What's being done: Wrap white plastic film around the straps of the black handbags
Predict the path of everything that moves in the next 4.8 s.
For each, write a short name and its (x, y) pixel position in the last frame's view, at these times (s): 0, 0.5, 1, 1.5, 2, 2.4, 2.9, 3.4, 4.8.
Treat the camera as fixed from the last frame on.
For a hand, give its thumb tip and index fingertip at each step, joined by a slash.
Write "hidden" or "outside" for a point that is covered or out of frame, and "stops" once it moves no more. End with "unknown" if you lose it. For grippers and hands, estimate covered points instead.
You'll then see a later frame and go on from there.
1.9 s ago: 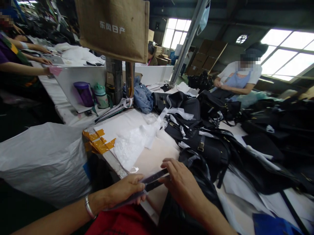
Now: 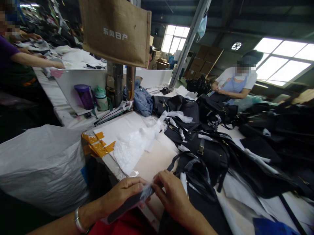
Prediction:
black backpack with gold zipper: (204, 206) (191, 213) (192, 213) (200, 211) (219, 224) (221, 210) (222, 206) (222, 211) (219, 197)
translucent plastic strap sleeve: (132, 202) (141, 192) (146, 186) (157, 176) (170, 164) (177, 163) (170, 169) (170, 171) (166, 166)
left hand: (145, 185)/(151, 189) (145, 183)/(144, 188) (150, 178)/(148, 184) (160, 169)/(156, 174) (170, 159)/(168, 164) (181, 156)/(177, 160) (190, 153)/(186, 157) (193, 156)/(188, 158) (184, 152)/(180, 156)
right hand: (155, 185)/(155, 187) (160, 191)/(157, 178) (159, 185)/(160, 180) (166, 183)/(169, 175) (179, 170)/(178, 166) (188, 166)/(188, 165) (201, 164)/(197, 162) (196, 165)/(192, 157) (198, 160)/(196, 157)

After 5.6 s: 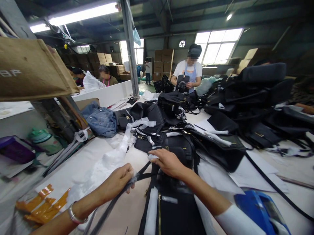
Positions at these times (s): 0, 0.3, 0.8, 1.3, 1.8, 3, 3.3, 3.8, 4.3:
black backpack with gold zipper: (173, 206) (172, 210) (174, 211) (174, 211) (174, 209) (176, 212) (177, 212) (178, 216) (179, 218)
translucent plastic strap sleeve: (113, 202) (106, 210) (113, 204) (118, 201) (124, 198) (126, 199) (128, 196) (136, 199) (138, 202)
left hand: (136, 170)/(133, 178) (136, 170)/(134, 177) (146, 170)/(145, 176) (150, 166)/(149, 170) (155, 168)/(153, 171) (158, 176)/(154, 178) (162, 179)/(158, 182) (164, 181)/(166, 181) (163, 178)/(167, 174)
right hand: (152, 163)/(149, 159) (153, 169)/(151, 171) (155, 175)/(154, 176) (158, 179)/(158, 175) (160, 174)/(160, 176) (162, 177)/(160, 173) (168, 179)/(166, 173) (171, 178)/(170, 177) (170, 175)/(170, 175)

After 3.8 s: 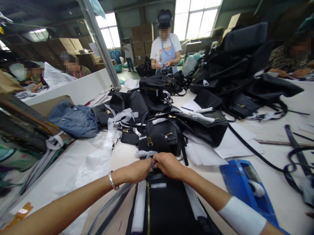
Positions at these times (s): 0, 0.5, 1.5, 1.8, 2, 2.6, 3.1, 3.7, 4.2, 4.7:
black backpack with gold zipper: (164, 202) (165, 205) (163, 204) (163, 204) (161, 202) (159, 200) (156, 201) (159, 200) (158, 202) (154, 200)
translucent plastic strap sleeve: (120, 197) (123, 200) (128, 199) (127, 197) (126, 196) (128, 190) (130, 196) (134, 197) (125, 201) (127, 198)
left hand: (150, 171)/(152, 170) (149, 168)/(153, 162) (152, 175)/(152, 165) (147, 169)/(146, 169) (142, 169)/(140, 170) (140, 168)/(140, 170) (147, 178)/(141, 189) (143, 179)/(149, 168) (130, 185)/(134, 181) (133, 177)/(134, 174)
right hand: (157, 166)/(156, 165) (155, 163)/(155, 163) (158, 165)/(160, 167) (159, 168)/(162, 169) (161, 166)/(164, 167) (163, 162)/(165, 164) (162, 170)/(164, 173) (163, 168)/(164, 170) (162, 167)/(161, 169) (154, 166)/(150, 165)

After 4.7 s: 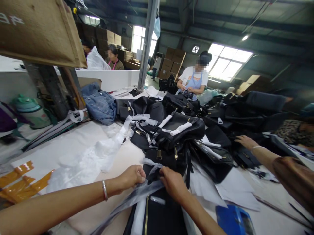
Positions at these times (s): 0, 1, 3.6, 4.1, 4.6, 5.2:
black backpack with gold zipper: (161, 212) (163, 215) (158, 183) (265, 135) (249, 153) (246, 163)
translucent plastic strap sleeve: (130, 199) (127, 200) (152, 176) outside (265, 189) (265, 189)
black backpack with gold zipper: (179, 129) (179, 129) (179, 129) (179, 129) (183, 131) (184, 179)
left hand: (144, 181)/(144, 178) (155, 178)/(158, 174) unknown
right hand: (163, 178)/(159, 176) (160, 182)/(158, 175) (224, 225)/outside (310, 153)/(301, 155) (238, 163)/(244, 170) (211, 153)/(206, 147)

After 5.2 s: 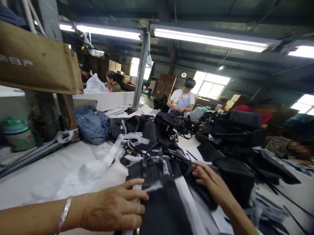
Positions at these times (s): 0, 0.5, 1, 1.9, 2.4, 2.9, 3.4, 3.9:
black backpack with gold zipper: (162, 206) outside outside outside outside (133, 195) (127, 189) outside
left hand: (136, 219)/outside outside/(108, 216) (110, 225)/(113, 211) (136, 211)/(140, 212) outside/(95, 209) outside outside (30, 230)/(44, 225)
right hand: (195, 173)/(192, 167) outside/(152, 234) (149, 192)/(153, 189) (184, 151)/(185, 148) (131, 172)/(128, 161) (123, 216)/(109, 217) (127, 194)/(113, 187) outside

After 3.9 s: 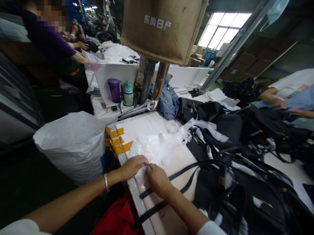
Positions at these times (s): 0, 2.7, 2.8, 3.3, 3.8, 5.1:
black backpack with gold zipper: (238, 199) (238, 199) (238, 199) (238, 199) (238, 199) (232, 213)
translucent plastic strap sleeve: (146, 170) (152, 169) (154, 168) (161, 165) (163, 166) (161, 162)
left hand: (146, 164)/(150, 166) (155, 166)/(158, 166) (155, 166)/(159, 165) (157, 156)/(160, 157) (162, 165)/(161, 168) (158, 164)/(157, 164)
right hand: (149, 174)/(147, 174) (230, 232)/outside (194, 203)/(196, 201) (164, 169)/(168, 173) (167, 168)/(167, 174) (157, 190)/(158, 189)

